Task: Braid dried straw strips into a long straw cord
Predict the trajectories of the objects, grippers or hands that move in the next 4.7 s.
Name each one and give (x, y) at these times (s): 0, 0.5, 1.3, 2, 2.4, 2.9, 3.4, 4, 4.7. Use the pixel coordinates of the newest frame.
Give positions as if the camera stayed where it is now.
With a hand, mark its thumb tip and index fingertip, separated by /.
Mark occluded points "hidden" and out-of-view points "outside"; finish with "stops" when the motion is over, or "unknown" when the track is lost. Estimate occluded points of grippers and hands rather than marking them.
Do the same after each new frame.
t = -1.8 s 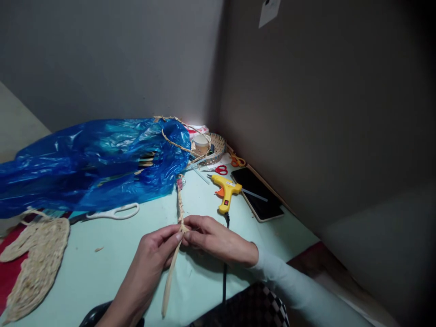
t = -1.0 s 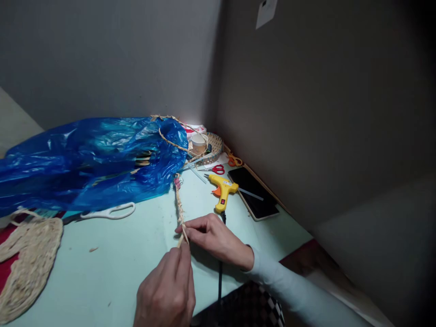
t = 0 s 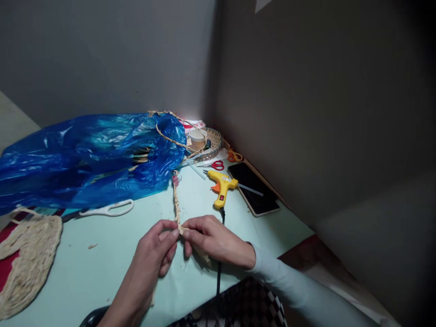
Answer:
left hand: (182, 225)/(178, 230) (184, 230)/(178, 240) (180, 232)/(177, 232) (187, 267)/(194, 253) (179, 226)/(179, 226) (184, 232)/(181, 240) unknown
right hand: (182, 232)/(186, 253) (188, 250)/(184, 253) (175, 229)/(182, 246) (178, 232)/(176, 248) (179, 232)/(177, 255) (187, 235)/(183, 243) (176, 259)/(176, 247) (178, 232)/(180, 246) (178, 235)/(178, 253)

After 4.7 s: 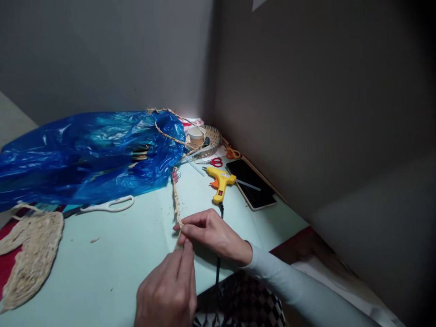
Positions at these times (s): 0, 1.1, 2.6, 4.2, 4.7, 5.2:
left hand: (192, 263)/(200, 253) (184, 227)/(186, 233) (178, 245)/(181, 246) unknown
right hand: (179, 227)/(178, 244) (184, 245)/(185, 251) (183, 229)/(181, 240) (225, 178)/(223, 176) (238, 168)/(242, 161) (196, 192)/(193, 194)

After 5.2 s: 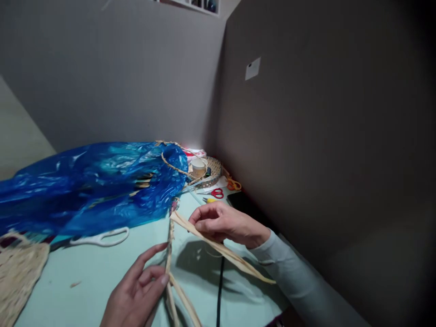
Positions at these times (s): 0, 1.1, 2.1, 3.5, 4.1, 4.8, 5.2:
braided straw cord: (169, 256) (168, 240) (168, 230) (169, 225) (169, 227) (169, 229) (168, 231)
wide dried straw strip: (218, 247) (192, 289) (190, 284) (182, 292) (181, 293) (181, 292) (180, 297)
left hand: (171, 270)/(162, 247) (172, 271)/(172, 279) (169, 272)/(166, 289) (178, 278)/(176, 265) (175, 272)/(174, 255) stops
right hand: (195, 230)/(191, 231) (177, 265)/(177, 267) (183, 261)/(182, 265) (169, 279)/(181, 268) (170, 278)/(174, 264) (162, 292)/(174, 260) (167, 285)/(175, 262)

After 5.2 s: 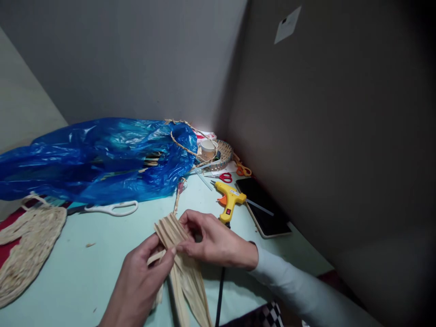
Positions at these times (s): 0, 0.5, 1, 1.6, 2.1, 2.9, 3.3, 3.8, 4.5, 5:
braided straw cord: (176, 207) (170, 220) (170, 221) (171, 219) (176, 219) (179, 223) (178, 224) (179, 229) (176, 230) (173, 228)
wide dried straw strip: (186, 268) (201, 235) (248, 159) (234, 194) stops
narrow dried straw strip: hidden (175, 252) (189, 270) (182, 269) (222, 235) (194, 258) (193, 261) (190, 262) (169, 277) hidden
left hand: (183, 247)/(181, 229) (176, 241)/(176, 235) (175, 243)/(173, 241) (175, 242)/(173, 243) (175, 242)/(174, 225) (179, 243)/(171, 218) (181, 246)/(171, 222) (182, 247)/(174, 230) (179, 249)/(175, 250) (178, 254)/(171, 243)
right hand: (175, 256)/(182, 236) (204, 221)/(201, 214) (241, 146)/(237, 145) (194, 292)/(180, 295) (225, 238)/(222, 266) (196, 280)/(187, 276) (195, 284)/(188, 287) (208, 288)/(191, 282) (165, 312)/(155, 322) (175, 260)/(175, 240)

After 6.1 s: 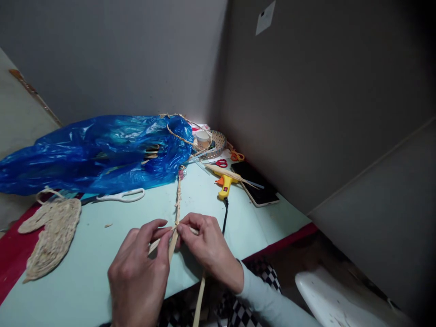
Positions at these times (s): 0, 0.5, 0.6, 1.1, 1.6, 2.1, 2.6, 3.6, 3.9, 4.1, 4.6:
braided straw cord: (178, 207) (179, 207) (178, 207) (181, 207) (181, 208) (179, 210) (182, 210) (184, 207) stops
left hand: (174, 230)/(172, 225) (191, 244)/(196, 238) (185, 238)/(186, 236) (188, 222)/(187, 223) (186, 227)/(184, 225) (186, 230)/(185, 222) (186, 233)/(181, 231) (193, 252)/(200, 240) (191, 259)/(199, 240) (184, 243)/(187, 245) (195, 226)/(195, 226)
right hand: (180, 225)/(176, 239) (181, 224)/(176, 234) (182, 223)/(176, 233) (187, 225)/(175, 230) (190, 242)/(184, 247) (188, 228)/(182, 220) (183, 227)/(180, 238) (187, 226)/(179, 233) (185, 228)/(181, 240) (187, 227)/(184, 243) (192, 232)/(181, 241)

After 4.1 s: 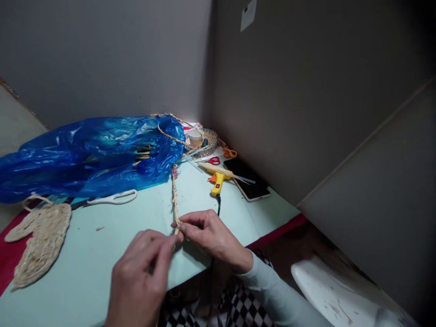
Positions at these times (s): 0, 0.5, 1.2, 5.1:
braided straw cord: (175, 205) (178, 205) (177, 205) (127, 147)
left hand: (175, 241)/(180, 243) (186, 224)/(187, 224) (184, 224)/(184, 226) (120, 158)/(113, 160)
right hand: (178, 225)/(176, 240) (183, 229)/(173, 239) (187, 243)/(181, 249) (177, 178)/(177, 165)

